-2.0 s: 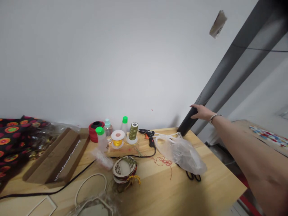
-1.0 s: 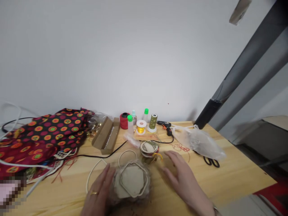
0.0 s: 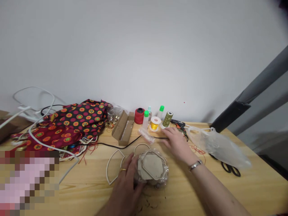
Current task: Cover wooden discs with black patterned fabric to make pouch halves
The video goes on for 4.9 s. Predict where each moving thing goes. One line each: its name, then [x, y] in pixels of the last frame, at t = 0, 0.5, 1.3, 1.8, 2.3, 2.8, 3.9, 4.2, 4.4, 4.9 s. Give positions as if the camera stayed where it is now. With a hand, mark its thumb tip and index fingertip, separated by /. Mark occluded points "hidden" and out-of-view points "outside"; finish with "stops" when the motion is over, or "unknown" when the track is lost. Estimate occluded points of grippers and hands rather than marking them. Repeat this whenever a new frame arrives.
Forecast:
round ornaments with colored cords: [171, 133] [177, 137] stops
clear plastic bag with dark fabric piece: [152, 171] [148, 168] [148, 170] [148, 170] [146, 168] [149, 169] [160, 153] [156, 154] [154, 156] [158, 159]
thin polygonal wooden frames: [152, 165] [150, 161] [150, 157] [152, 158] [148, 158] [150, 157] [164, 141] [162, 142] [162, 144] [163, 145]
plain scalloped wooden plaque: [150, 167] [149, 163] [148, 162] [149, 163] [146, 161] [147, 160] [164, 143] [162, 142] [161, 143] [163, 145]
left hand: [135, 177]/[137, 157] [140, 174]/[135, 155] [134, 168]/[132, 173] [134, 169]/[134, 163] [129, 176]/[138, 162] [138, 167]/[136, 174] [143, 164]/[139, 145] [151, 165]/[136, 141] [148, 164]/[140, 144] [148, 181]/[153, 160]
right hand: [162, 141]/[159, 132] [157, 148]/[155, 140] [158, 161]/[154, 161] [159, 160]/[156, 160] [154, 169]/[148, 160] [160, 166]/[150, 158] [178, 141]/[172, 138] [172, 141]/[166, 140] [169, 144]/[164, 144] [169, 145]/[165, 142]

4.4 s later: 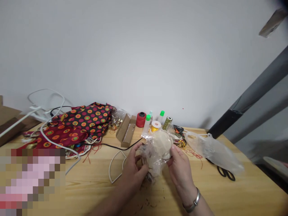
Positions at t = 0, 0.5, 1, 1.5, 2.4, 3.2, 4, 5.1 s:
clear plastic bag with dark fabric piece: [154, 158] [158, 161] [152, 168] [145, 168] [142, 172] [144, 172] [156, 157] [139, 154]
thin polygonal wooden frames: [162, 146] [163, 147] [157, 152] [147, 159] [146, 161] [146, 160] [158, 147] [167, 147]
plain scalloped wooden plaque: [162, 144] [163, 146] [155, 151] [145, 158] [143, 162] [144, 162] [158, 148] [166, 150]
left hand: [149, 162]/[142, 145] [149, 178]/[154, 159] [147, 185]/[154, 168] [145, 165]/[135, 147] [133, 160]/[135, 150] [134, 154]/[140, 152] [136, 161]/[136, 151] [132, 158]/[120, 142]
right hand: [169, 145]/[164, 145] [169, 146]/[165, 144] [160, 153]/[159, 146] [155, 169]/[149, 163] [156, 172]/[156, 167] [153, 174]/[154, 162] [172, 145]/[170, 150] [167, 155]/[164, 146]

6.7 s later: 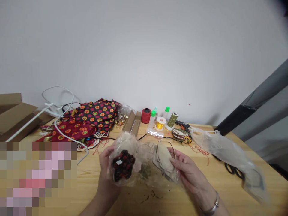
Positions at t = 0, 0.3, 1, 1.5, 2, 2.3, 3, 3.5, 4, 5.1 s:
clear plastic bag with dark fabric piece: [140, 162] [145, 161] [146, 160] [146, 169] [145, 184] [141, 187] [137, 188] [139, 185] stops
thin polygonal wooden frames: [166, 157] [171, 148] [163, 149] [160, 161] [159, 159] [159, 158] [161, 155] [165, 150] [215, 152] [173, 170]
plain scalloped wooden plaque: [165, 158] [170, 149] [162, 151] [159, 162] [157, 160] [156, 157] [156, 152] [153, 152] [151, 152] [164, 146]
stack of small wooden discs: [126, 145] [133, 148] hidden hidden hidden hidden hidden hidden hidden hidden
left hand: [122, 156]/[113, 150] [127, 174]/[120, 156] [150, 148]/[147, 139] [149, 150]/[153, 146] [148, 150]/[148, 159] [148, 149]/[148, 155] [154, 170]/[152, 147] [149, 165]/[149, 150] [147, 161]/[147, 149] [146, 162]/[144, 153]
right hand: [172, 159]/[167, 147] [176, 148]/[173, 137] [172, 149]/[168, 135] [166, 149]/[165, 147] [173, 145]/[171, 139] [158, 167]/[159, 165] [157, 162]/[157, 170] [162, 157]/[161, 160] [188, 146]/[188, 145] [173, 146]/[173, 156]

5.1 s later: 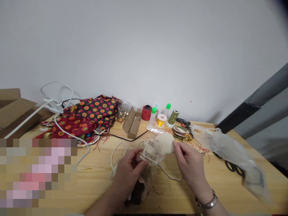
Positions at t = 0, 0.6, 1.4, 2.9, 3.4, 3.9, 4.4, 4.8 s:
clear plastic bag with dark fabric piece: [140, 181] [138, 174] [138, 175] [146, 175] [146, 174] [145, 178] [136, 183] [140, 177]
thin polygonal wooden frames: [173, 168] [233, 171] [252, 195] stops
plain scalloped wooden plaque: [164, 143] [225, 133] [175, 157] [177, 176] stops
wooden plaque with engraved text: [150, 151] [142, 146] [144, 147] [166, 144] [164, 149] [170, 154] [201, 139] [181, 159]
left hand: [146, 160]/[144, 150] [140, 159]/[140, 157] [137, 154]/[140, 156] [145, 156]/[144, 170] [144, 161]/[138, 144] [143, 151]/[144, 163] [126, 147]/[124, 161] [133, 141]/[136, 146]
right hand: [174, 144]/[173, 154] [235, 137]/[231, 144] [178, 148]/[176, 149] [176, 137]/[178, 146] [175, 143]/[174, 145] [172, 148]/[173, 149] [209, 135]/[210, 136] [183, 149]/[179, 143]

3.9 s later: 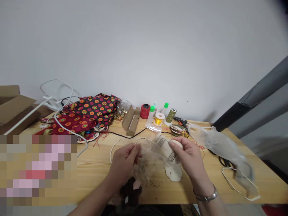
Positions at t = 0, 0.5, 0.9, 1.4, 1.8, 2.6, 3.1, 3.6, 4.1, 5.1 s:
clear plastic bag with dark fabric piece: [143, 170] [135, 174] [138, 169] [143, 166] [148, 161] [147, 150] [148, 149] [148, 150] [148, 151] [155, 162]
wooden plaque with engraved text: [166, 148] [196, 135] [177, 154] hidden hidden [178, 155] stops
stack of small wooden discs: hidden hidden [130, 175] [134, 172] [139, 159] [135, 145] [135, 145] [135, 146] [134, 147] [146, 155]
left hand: [142, 145]/[142, 157] [125, 142]/[123, 155] [132, 136]/[135, 141] [141, 136]/[145, 130] [131, 160]/[126, 156] [131, 147]/[129, 145] [130, 145]/[129, 141] [132, 149]/[131, 141] [130, 148]/[130, 140] [139, 152]/[145, 152]
right hand: [169, 142]/[170, 144] [203, 131]/[204, 132] [179, 144]/[176, 140] [155, 145]/[165, 151] [169, 138]/[165, 139] [192, 128]/[189, 133] [184, 136]/[181, 133] [173, 142]/[178, 146] [185, 146]/[173, 140] [155, 155]/[156, 152]

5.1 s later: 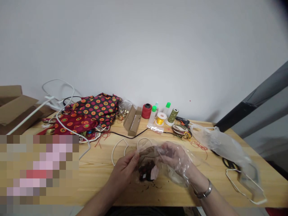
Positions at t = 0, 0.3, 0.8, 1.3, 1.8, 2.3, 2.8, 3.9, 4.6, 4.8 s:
clear plastic bag with dark fabric piece: [158, 164] [158, 165] [148, 164] [136, 150] [125, 155] stops
stack of small wooden discs: [148, 156] [149, 158] [160, 158] [188, 150] [170, 136] [155, 149] [155, 150] [150, 153] stops
left hand: [141, 153]/[147, 153] [140, 152]/[148, 151] [128, 144]/[134, 150] [105, 139]/[109, 146] [140, 159]/[141, 144] [151, 149]/[148, 135] [153, 153]/[148, 137] [149, 153]/[143, 139] stops
right hand: [158, 157]/[159, 153] [155, 163]/[156, 163] [165, 160]/[168, 164] [191, 150]/[198, 158] [172, 141]/[173, 141] [155, 161]/[155, 146] [166, 150]/[156, 142] [163, 154]/[155, 145] [154, 166]/[153, 149] [153, 167]/[152, 150]

